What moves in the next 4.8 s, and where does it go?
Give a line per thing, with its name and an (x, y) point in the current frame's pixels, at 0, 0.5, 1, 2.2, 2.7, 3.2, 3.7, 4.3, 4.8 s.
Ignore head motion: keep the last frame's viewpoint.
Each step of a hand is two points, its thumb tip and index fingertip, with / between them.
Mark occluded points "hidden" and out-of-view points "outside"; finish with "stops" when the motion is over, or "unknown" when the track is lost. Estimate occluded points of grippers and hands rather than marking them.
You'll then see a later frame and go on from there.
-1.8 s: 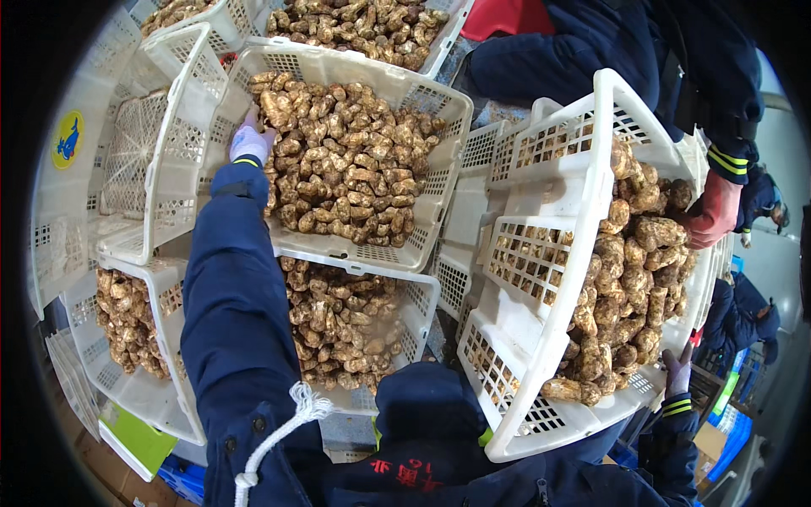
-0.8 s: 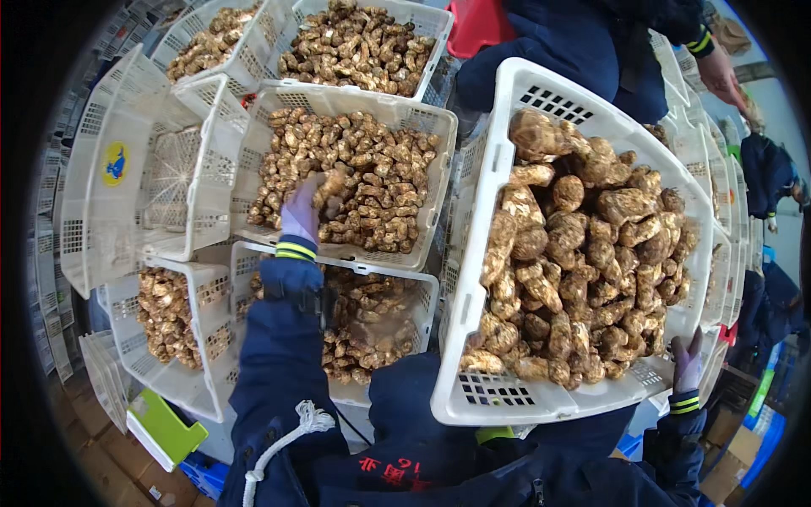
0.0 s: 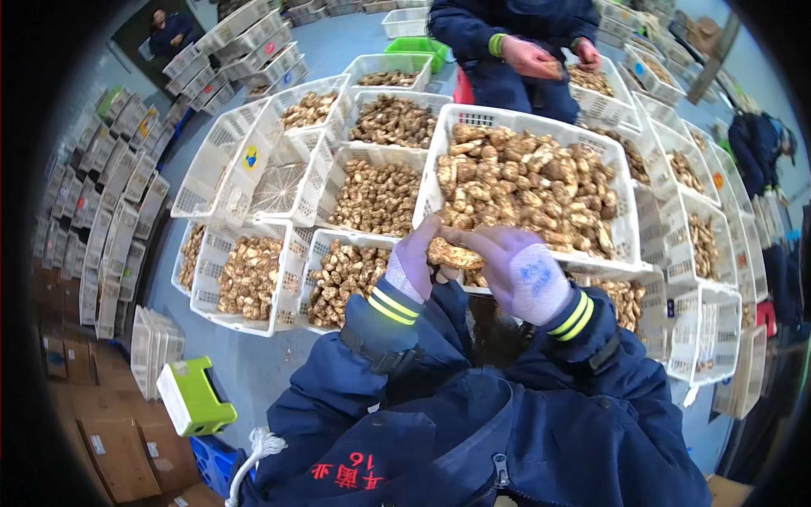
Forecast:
brown-capped matsutake mushroom: (452, 255) (489, 271) (368, 238) (476, 264) (486, 258) (458, 258) (462, 252) (459, 251) (471, 251)
thick brown matsutake mushroom: hidden hidden hidden (519, 241) (501, 255) (494, 255) (488, 256) (487, 253) (497, 255)
slender matsutake mushroom: hidden hidden hidden hidden hidden hidden hidden (552, 229) (522, 252)
left hand: (427, 218)/(454, 237) (504, 280)/(505, 257) (398, 239)/(397, 234) (498, 266)/(508, 269) (499, 270)/(508, 257) (485, 266)/(488, 260) (486, 262)/(497, 258) (489, 261)/(497, 240) (492, 258)/(498, 246)
right hand: (490, 271)/(465, 233) (507, 297)/(499, 289) (502, 200)/(502, 188) (515, 262)/(507, 253) (632, 257)/(634, 228) (585, 232)/(592, 219) (552, 215)/(536, 190) (563, 222)/(552, 207) (525, 256)/(523, 228)

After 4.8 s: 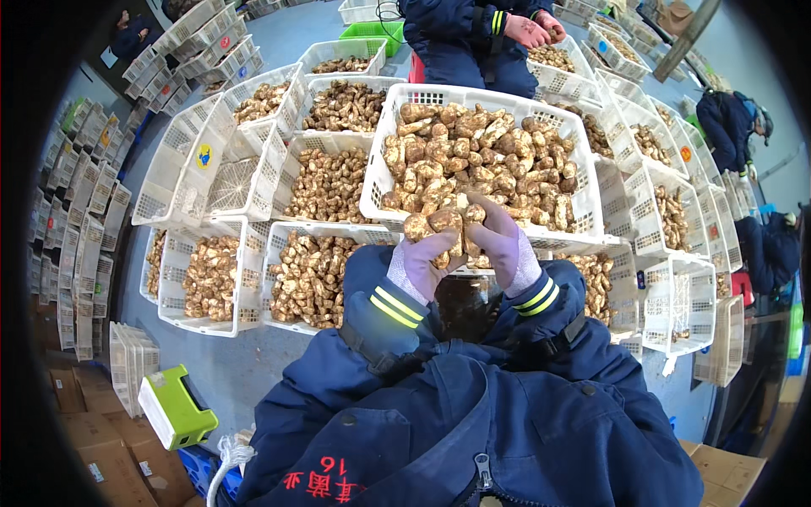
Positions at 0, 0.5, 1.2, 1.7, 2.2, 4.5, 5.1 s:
brown-capped matsutake mushroom: (418, 231) (333, 238) (285, 258) hidden hidden hidden hidden
thick brown matsutake mushroom: (446, 232) (362, 237) (313, 253) hidden hidden hidden hidden
slender matsutake mushroom: (473, 227) (440, 224) hidden hidden hidden (431, 217) (382, 246)
left hand: (441, 236)/(447, 223) (365, 245)/(374, 236) (308, 261)/(310, 256) (304, 303)/(307, 300) (296, 268)/(302, 250) (408, 240)/(413, 229) (390, 263)/(404, 266)
right hand: (475, 231)/(473, 202) (448, 230)/(441, 204) (483, 211)/(476, 191) (507, 208)/(506, 199) (501, 209)/(501, 200) (440, 226)/(435, 193) (416, 246)/(416, 199)

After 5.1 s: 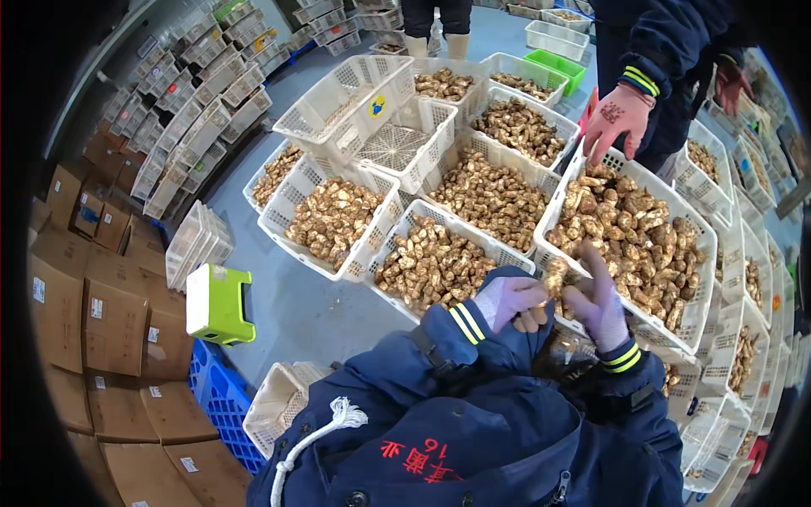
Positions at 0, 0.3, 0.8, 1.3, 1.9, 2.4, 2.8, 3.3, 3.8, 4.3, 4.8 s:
slender matsutake mushroom: (554, 279) (412, 167) (339, 98) hidden hidden hidden hidden hidden hidden hidden hidden
round-capped matsutake mushroom: hidden hidden hidden hidden hidden hidden hidden (656, 279) (613, 289) (613, 301) (621, 291)
left hand: (542, 295)/(549, 302) (409, 173)/(418, 183) (433, 254)/(438, 255) (486, 248)/(492, 250) (537, 255)/(542, 259) (582, 279)/(590, 278) (571, 273)/(580, 279) (614, 282)/(619, 297) (603, 310)/(602, 311) (591, 322)/(592, 321) (602, 300)/(599, 281)
right hand: (572, 292)/(585, 251) (597, 303)/(602, 274) (600, 327)/(599, 308) (606, 371)/(612, 350) (632, 411)/(635, 396) (668, 309)/(673, 293) (638, 279)/(639, 266) (666, 286)/(670, 253) (628, 316)/(633, 286) (618, 311)/(612, 295) (614, 306)/(626, 283)

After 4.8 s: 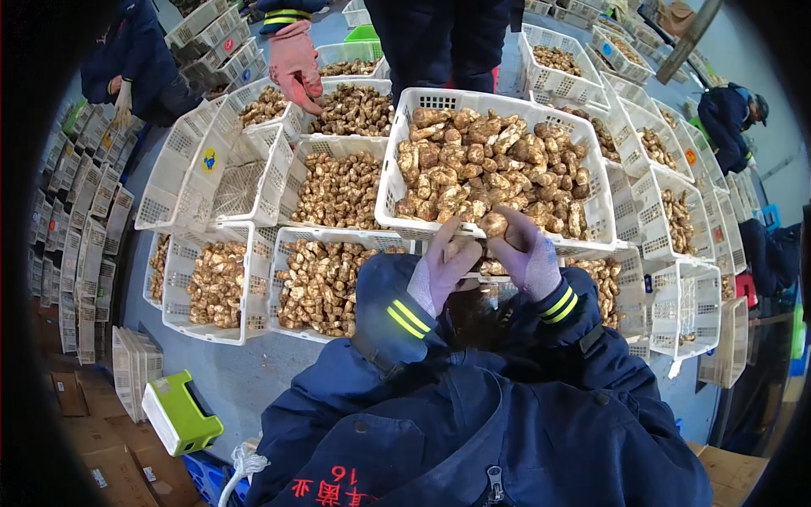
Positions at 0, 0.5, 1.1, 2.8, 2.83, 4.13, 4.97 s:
white plastic crate of medium mushrooms: (323, 283) (323, 283) (323, 283) (323, 283) (323, 283) (323, 283) (345, 294)
round-capped matsutake mushroom: (492, 228) (417, 278) (299, 324) hidden hidden hidden hidden
left hand: (472, 249)/(465, 228) (437, 273)/(442, 264) (280, 319)/(294, 302) (317, 259)/(315, 261) (317, 258)/(316, 258) (313, 187)/(323, 187) (382, 341)/(390, 345)
right hand: (490, 247)/(494, 217) (479, 165)/(468, 145) (493, 178)/(490, 166) (468, 227)/(474, 211) (471, 226)/(478, 211) (480, 224)/(470, 207) (481, 219)/(472, 203)

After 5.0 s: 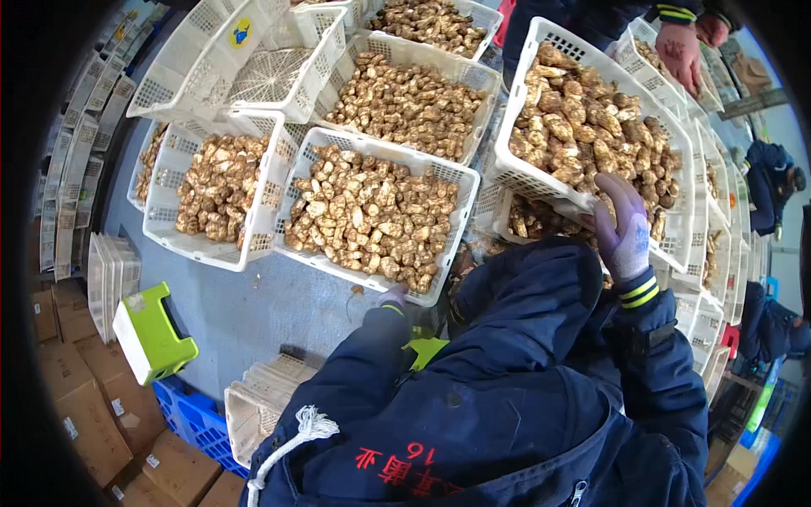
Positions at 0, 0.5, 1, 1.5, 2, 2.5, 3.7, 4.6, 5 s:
white plastic crate of medium mushrooms: (374, 215) (375, 267) (368, 276) (371, 276) (380, 261) (391, 262) (654, 185) (629, 115) (670, 76)
left hand: (404, 280)/(410, 285) (398, 356)/(403, 341) (394, 367)/(401, 362) (332, 319)/(325, 323) (314, 289)/(309, 284) (284, 254)/(278, 246) (452, 18)/(444, 30) (346, 296)/(352, 302) (325, 242)/(326, 241)
right hand: (606, 204)/(602, 182) (465, 228)/(462, 187) (451, 210)/(454, 210) (457, 222)/(459, 221) (500, 255)/(506, 242) (556, 309)/(566, 292) (713, 275)/(708, 261) (741, 250)/(728, 234) (620, 265)/(624, 248)

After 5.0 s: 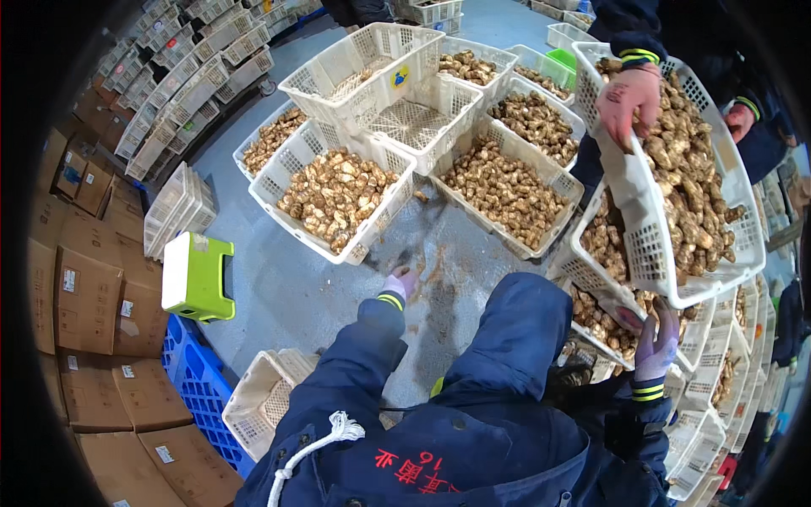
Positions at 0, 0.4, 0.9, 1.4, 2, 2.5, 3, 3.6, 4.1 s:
small pale matsutake mushroom: (419, 196) (419, 196) (419, 196) (419, 196) (450, 248) (462, 261) (430, 209) (634, 289) (614, 280)
left hand: (416, 270)/(415, 271) (429, 217)/(416, 209) (443, 210)/(436, 198) (444, 212)/(435, 203) (456, 270)/(455, 264) (477, 277)/(473, 278) (449, 234)/(447, 225) (588, 243)/(608, 243) (607, 284)/(608, 267)
right hand: (659, 320)/(663, 306) (662, 302)/(659, 298) (645, 294)/(644, 293) (654, 287)/(651, 301) (653, 290)/(648, 295) (647, 283)/(643, 286) (642, 274)/(647, 262) (612, 304)/(605, 284) (624, 307)/(609, 309)

